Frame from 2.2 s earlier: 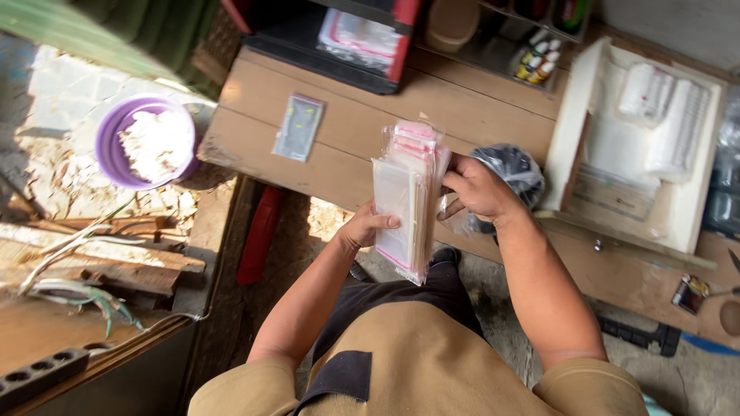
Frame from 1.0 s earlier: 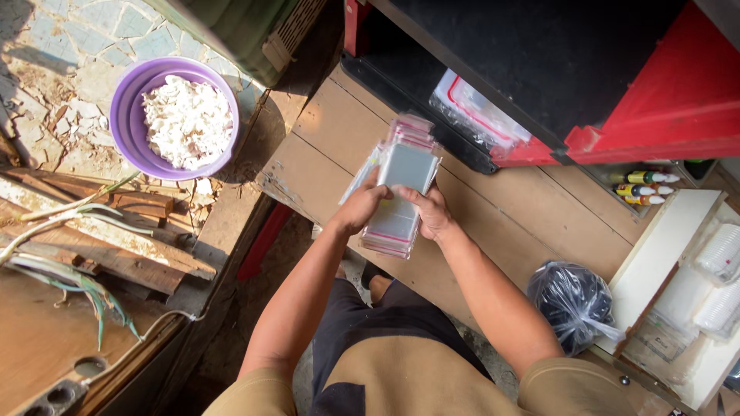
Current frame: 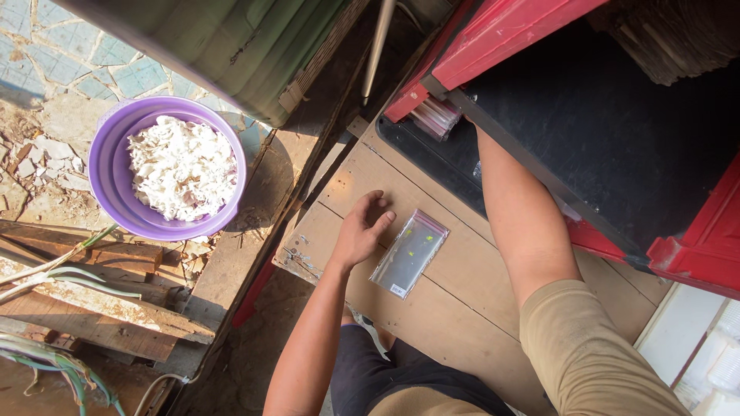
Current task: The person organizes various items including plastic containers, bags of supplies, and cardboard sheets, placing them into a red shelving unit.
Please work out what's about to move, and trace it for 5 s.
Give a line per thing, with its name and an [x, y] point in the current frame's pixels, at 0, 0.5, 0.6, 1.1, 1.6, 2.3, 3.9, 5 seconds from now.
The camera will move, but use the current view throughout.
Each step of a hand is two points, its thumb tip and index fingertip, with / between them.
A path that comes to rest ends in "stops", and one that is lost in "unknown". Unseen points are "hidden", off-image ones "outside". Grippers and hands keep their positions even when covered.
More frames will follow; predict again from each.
stack of clear plastic bags with pink strips: [436, 114] [438, 113] [438, 113] [438, 113] [453, 94] hidden hidden hidden
left hand: [392, 214]/[379, 192] [387, 211]/[384, 197] [386, 210]/[384, 198] [391, 208]/[391, 196] [448, 129]/[460, 98] [443, 109]/[456, 94] [450, 220]/[454, 188] outside
right hand: [477, 64]/[480, 59] [486, 71]/[492, 65] [492, 73]/[499, 67] [478, 103]/[486, 92] [468, 113]/[476, 98] [461, 120]/[478, 102] [465, 255]/[472, 233] [736, 359]/[721, 347]

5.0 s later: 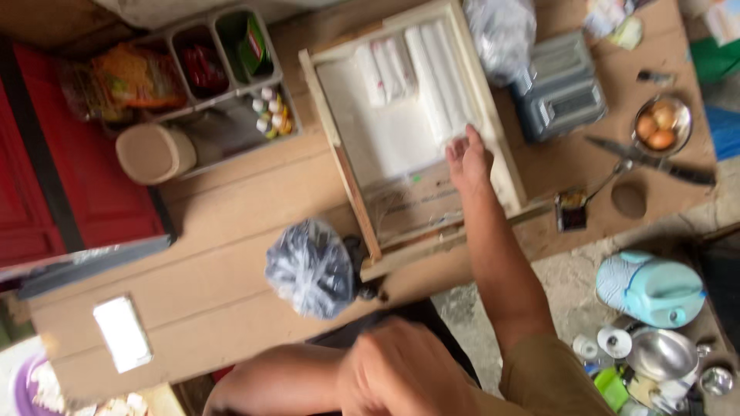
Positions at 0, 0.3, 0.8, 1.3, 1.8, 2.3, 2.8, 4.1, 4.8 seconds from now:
long sleeve of white paper cups: [437, 81] [434, 86] [445, 93] [337, 144] [194, 387] outside [43, 374] hidden hidden
short pack of white paper cups with red print: [385, 72] [385, 72] [384, 84] [280, 196] outside outside outside outside outside
left hand: outside [390, 123]/[369, 118] [402, 100]/[368, 103] [273, 218]/[280, 188] outside/[170, 394] outside/[159, 413] outside/[71, 392] outside [1, 368]/outside
right hand: [467, 129]/[460, 128] [458, 118]/[450, 124] [454, 139]/[454, 131] [381, 201]/[368, 179] [249, 408]/[233, 384] outside/[177, 411] [118, 398]/[105, 347] [18, 248]/[22, 223] [46, 327]/[47, 278]

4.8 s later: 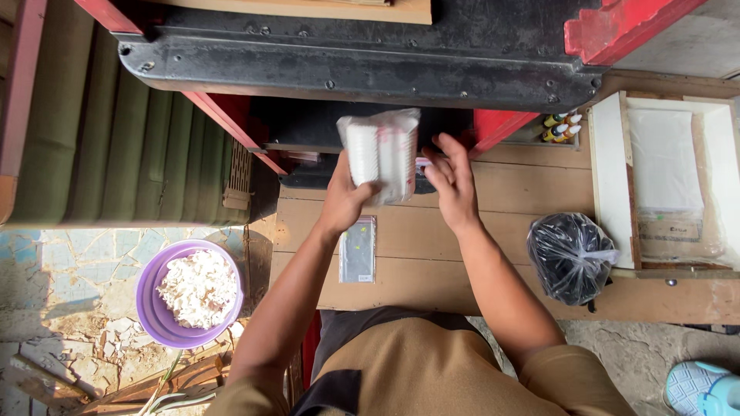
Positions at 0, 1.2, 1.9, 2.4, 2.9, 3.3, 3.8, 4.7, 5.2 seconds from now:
plain white paper pack in clear plastic: [664, 162] [664, 162] [664, 162] [664, 162] [602, 150] [628, 158] [650, 163] [630, 197] [428, 232]
left hand: [375, 183]/[366, 147] [392, 167]/[391, 157] [424, 219]/[422, 212] [586, 214]/[580, 209] [616, 215]/[601, 210] [623, 211]/[606, 197] [667, 207]/[642, 185] [569, 200]/[561, 186] [397, 236]/[383, 218]
right hand: [428, 170]/[441, 134] [425, 51]/[456, 12] [459, 219]/[459, 207] [630, 206]/[627, 198] [627, 184]/[637, 189] [646, 206]/[650, 200] [649, 203]/[640, 197] [708, 251]/[677, 231] [485, 250]/[477, 230]

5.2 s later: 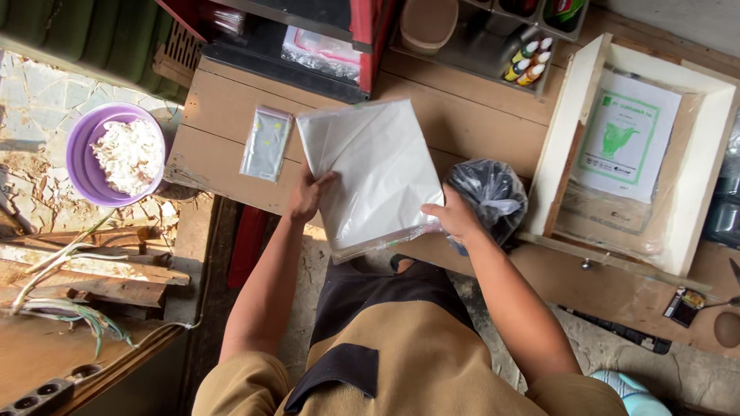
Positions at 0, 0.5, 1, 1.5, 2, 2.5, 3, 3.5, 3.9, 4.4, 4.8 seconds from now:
plain white paper pack in clear plastic: [370, 176] [370, 160] [370, 160] [370, 160] [370, 160] hidden hidden hidden hidden hidden hidden
white paper pack with green print: [622, 136] [622, 136] [620, 132] [646, 137] [636, 121] [365, 172] [374, 168] [396, 143] stops
brown paper pack with blue print in clear plastic: [607, 211] [607, 211] [607, 211] [607, 211] [607, 211] [607, 211] [607, 211] [607, 211] [607, 211] [607, 211] [651, 165]
left hand: [333, 172]/[325, 151] [412, 219]/[411, 199] [567, 206]/[567, 196] [607, 209]/[599, 198] [474, 149]/[511, 155] [340, 209]/[326, 188] [347, 212]/[328, 192] [423, 195]/[408, 159] [567, 232]/[571, 215] [546, 213]/[535, 210] [564, 187]/[561, 185]
right hand: [422, 207]/[423, 185] [514, 241]/[503, 223] [642, 190]/[671, 192] [674, 174]/[684, 153] [720, 196]/[719, 171] [425, 209]/[435, 179] [411, 219]/[431, 188] [530, 218]/[532, 210] [647, 246]/[658, 234] [652, 248]/[647, 254] [694, 241]/[696, 238]

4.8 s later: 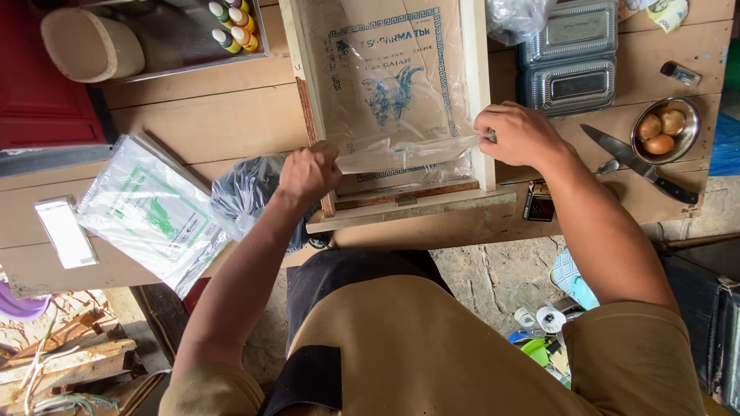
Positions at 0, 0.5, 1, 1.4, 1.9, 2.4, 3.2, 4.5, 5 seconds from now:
left hand: [331, 162]/[329, 160] [363, 167]/[369, 158] [369, 167]/[399, 139] [368, 186]/[392, 157] [377, 166]/[382, 162] [369, 177]/[376, 165] [370, 178]/[379, 156] [372, 162]/[368, 162] [370, 164]/[370, 162]
right hand: [485, 140]/[486, 135] [469, 127]/[474, 118] [453, 166]/[459, 151] [435, 188]/[436, 164] [422, 188]/[420, 140] [415, 156]/[389, 146] [415, 164]/[392, 152] [414, 163]/[390, 140] [441, 159]/[413, 142]

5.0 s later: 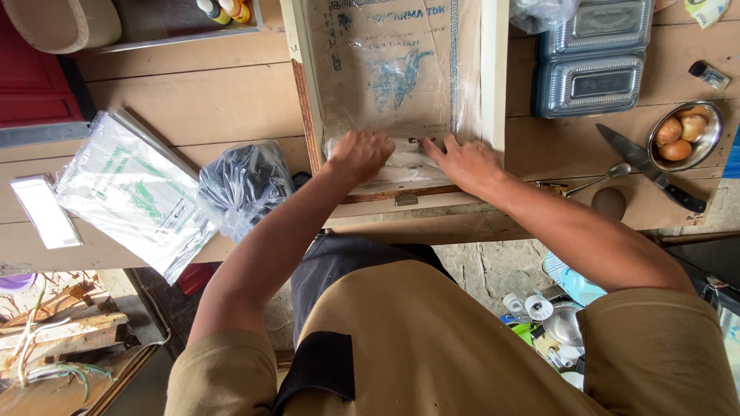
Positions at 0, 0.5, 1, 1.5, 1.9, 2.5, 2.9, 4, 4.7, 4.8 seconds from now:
brown paper pack with blue print in clear plastic: [397, 79] [396, 79] [401, 68] [407, 62] [407, 59] [400, 84] [399, 92] [29, 375] [177, 242] [178, 244]
left hand: [377, 155]/[377, 152] [386, 187]/[394, 143] [374, 147]/[380, 133] [381, 129]/[390, 117] [380, 132]/[383, 124] [389, 194]/[398, 175] [377, 200]/[375, 162] [68, 403]/[17, 408] [215, 303]/[207, 281] [215, 308]/[204, 286]
right hand: [452, 155]/[424, 134] [465, 155]/[446, 145] [470, 127]/[452, 126] [500, 129]/[481, 123] [452, 139]/[485, 112] [465, 125]/[455, 116] [428, 168]/[435, 123] outside/[11, 362] [237, 251]/[241, 239] [232, 236]/[239, 228]

